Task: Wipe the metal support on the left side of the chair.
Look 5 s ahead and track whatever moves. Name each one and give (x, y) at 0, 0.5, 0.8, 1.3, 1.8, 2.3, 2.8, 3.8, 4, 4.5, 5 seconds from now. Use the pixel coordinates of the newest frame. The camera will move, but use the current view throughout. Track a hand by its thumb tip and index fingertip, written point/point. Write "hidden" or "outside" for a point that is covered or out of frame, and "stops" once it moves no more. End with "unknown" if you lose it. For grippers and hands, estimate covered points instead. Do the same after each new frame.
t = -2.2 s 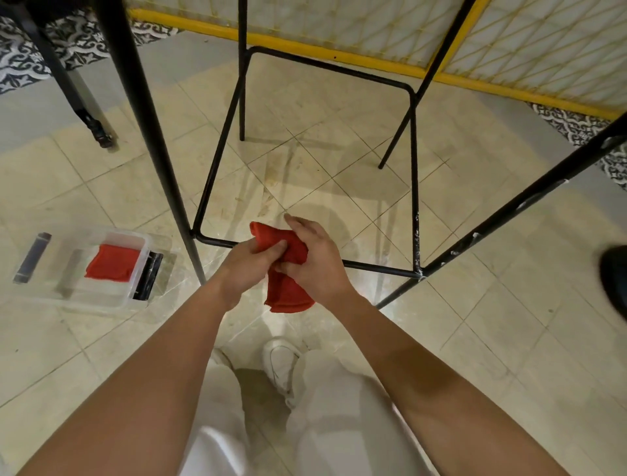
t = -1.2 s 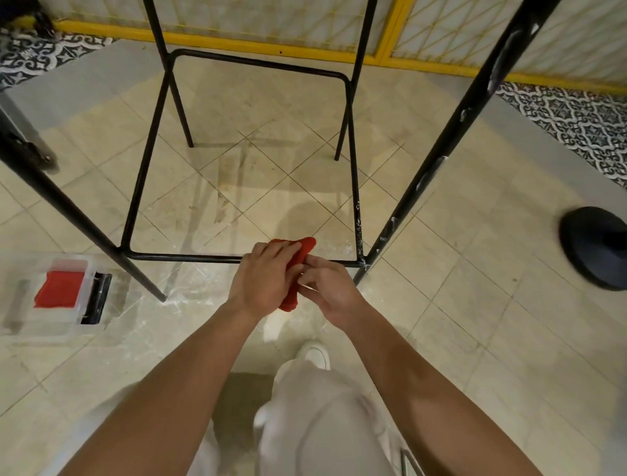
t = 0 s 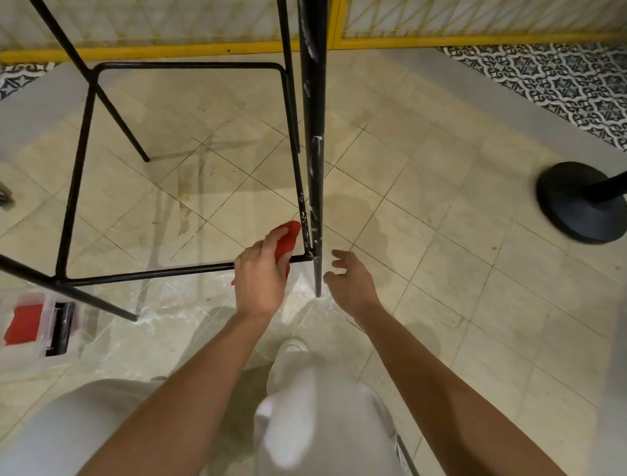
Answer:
red cleaning cloth: (285, 245) (298, 248) (304, 250) (306, 265) (302, 252) (299, 252) (297, 252) (304, 253) (304, 249) (304, 228) (300, 208)
left hand: (285, 252)/(280, 226) (298, 270)/(301, 246) (307, 258)/(306, 237) (309, 247)/(302, 232) (298, 270)/(302, 257) (300, 267)/(308, 250) (293, 279)/(307, 260) (307, 241)/(317, 225) (309, 234)/(315, 214) (306, 221)/(312, 194) (303, 197)/(307, 176)
right hand: (329, 272)/(334, 247) (320, 265)/(329, 235) (319, 273)/(326, 242) (322, 274)/(327, 246) (326, 265)/(332, 238) (320, 261)/(328, 235) (327, 263)/(334, 235) (323, 267)/(330, 231) (316, 257)/(325, 222) (318, 247)/(330, 217) (317, 248)/(329, 218)

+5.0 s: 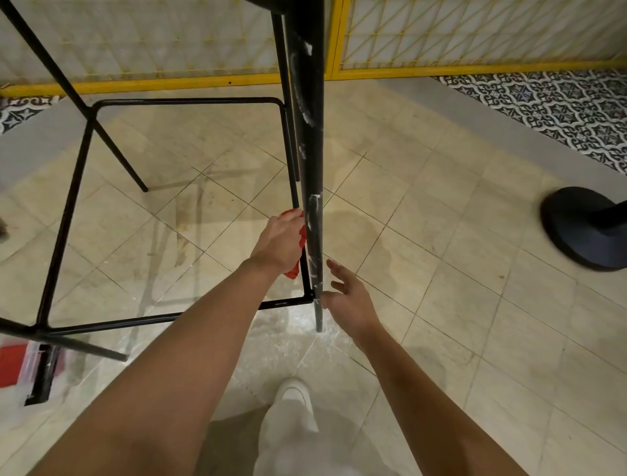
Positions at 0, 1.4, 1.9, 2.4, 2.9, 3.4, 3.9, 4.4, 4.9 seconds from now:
red cleaning cloth: (298, 245) (298, 266) (300, 283) (287, 288) (280, 292) (270, 293) (270, 293) (282, 290) (285, 288)
left hand: (302, 234)/(306, 212) (295, 261)/(311, 252) (294, 283)/(310, 289) (271, 318)/(301, 302) (258, 314)/(294, 304) (263, 326)/(292, 314) (255, 329)/(289, 316) (268, 323)/(299, 303) (271, 319)/(298, 302)
right hand: (316, 291)/(329, 257) (313, 288)/(326, 260) (324, 296)/(334, 262) (327, 302)/(336, 265) (326, 309)/(331, 269) (328, 308)/(331, 269) (325, 311)/(327, 275) (322, 312)/(320, 278) (322, 314)/(321, 277)

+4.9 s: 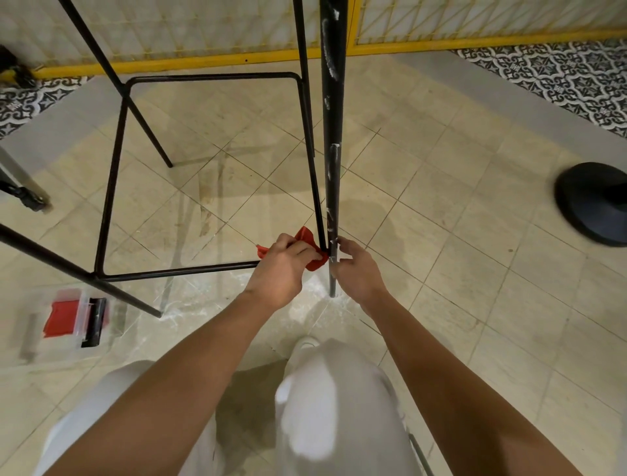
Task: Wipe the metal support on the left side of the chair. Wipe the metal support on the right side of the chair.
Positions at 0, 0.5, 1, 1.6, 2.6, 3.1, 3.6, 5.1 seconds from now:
red cleaning cloth: (304, 245) (309, 243) (383, 131) hidden hidden hidden hidden hidden
left hand: (291, 273)/(316, 258) (304, 261)/(320, 229) (353, 169)/(389, 47) unknown
right hand: (337, 265)/(336, 236) (342, 252)/(356, 215) (429, 98)/(377, 37) unknown

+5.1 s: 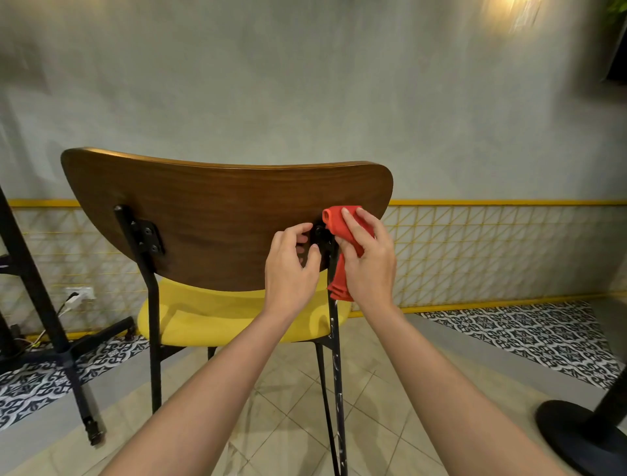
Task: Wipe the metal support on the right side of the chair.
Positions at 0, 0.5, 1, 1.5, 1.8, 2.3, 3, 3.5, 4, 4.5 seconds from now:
red cleaning cloth: (342, 245) (336, 304) (334, 271) (343, 312) (336, 267) (339, 249) (335, 243) (337, 244) (338, 234) (337, 231)
left hand: (314, 240)/(311, 221) (315, 250)/(309, 224) (314, 258)/(308, 231) (305, 268)/(299, 243) (308, 266)/(302, 243) (310, 266)/(305, 242) (309, 263)/(304, 240) (307, 264)/(302, 241) (312, 259)/(309, 236) (311, 257)/(308, 234)
right hand: (343, 238)/(345, 207) (327, 289)/(338, 263) (331, 246)/(342, 226) (331, 285)/(342, 268) (330, 245)/(342, 225) (333, 263)/(332, 242) (338, 260)/(334, 242) (337, 259)/(336, 242) (337, 245)/(334, 231) (332, 227)/(331, 207)

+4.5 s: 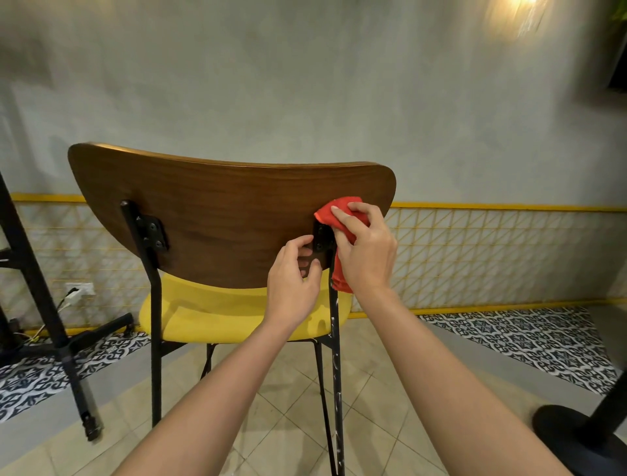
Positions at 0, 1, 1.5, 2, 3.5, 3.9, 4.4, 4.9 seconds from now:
red cleaning cloth: (340, 231) (341, 275) (344, 279) (347, 315) (332, 292) (331, 280) (326, 305) (332, 285)
left hand: (315, 256)/(312, 233) (317, 256)/(312, 233) (321, 273)/(313, 253) (316, 290)/(310, 275) (310, 299)/(310, 289) (310, 297)/(309, 286) (307, 306)/(306, 295) (303, 303)/(302, 291)
right hand: (336, 226)/(335, 207) (336, 249)/(343, 235) (336, 253)/(342, 246) (333, 288)/(336, 285) (332, 302)/(332, 289) (336, 287)/(332, 277) (332, 316)/(326, 304) (336, 292)/(332, 282)

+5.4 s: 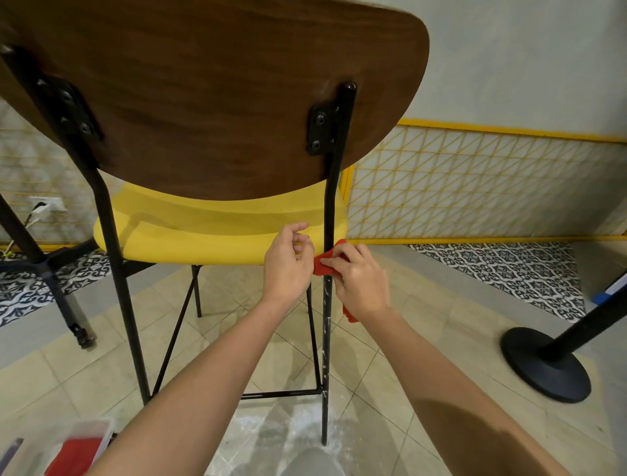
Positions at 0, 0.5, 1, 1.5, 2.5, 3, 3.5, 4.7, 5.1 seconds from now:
red cleaning cloth: (331, 265) (333, 226) (344, 252) (341, 279) (334, 275) (319, 268) (317, 261) (334, 307) (336, 334)
left hand: (307, 238)/(306, 221) (304, 221)/(303, 206) (315, 223)/(314, 208) (315, 237)/(317, 225) (302, 248)/(303, 236) (286, 248)/(289, 236) (297, 253)/(298, 240) (314, 270)/(316, 260) (308, 287)/(312, 278)
right hand: (331, 273)/(323, 262) (327, 195)/(338, 184) (336, 221)/(336, 212) (333, 252)/(335, 239) (329, 274)/(330, 258) (323, 296)/(320, 275) (326, 276)/(325, 268) (324, 276)/(331, 270) (324, 306)/(328, 302)

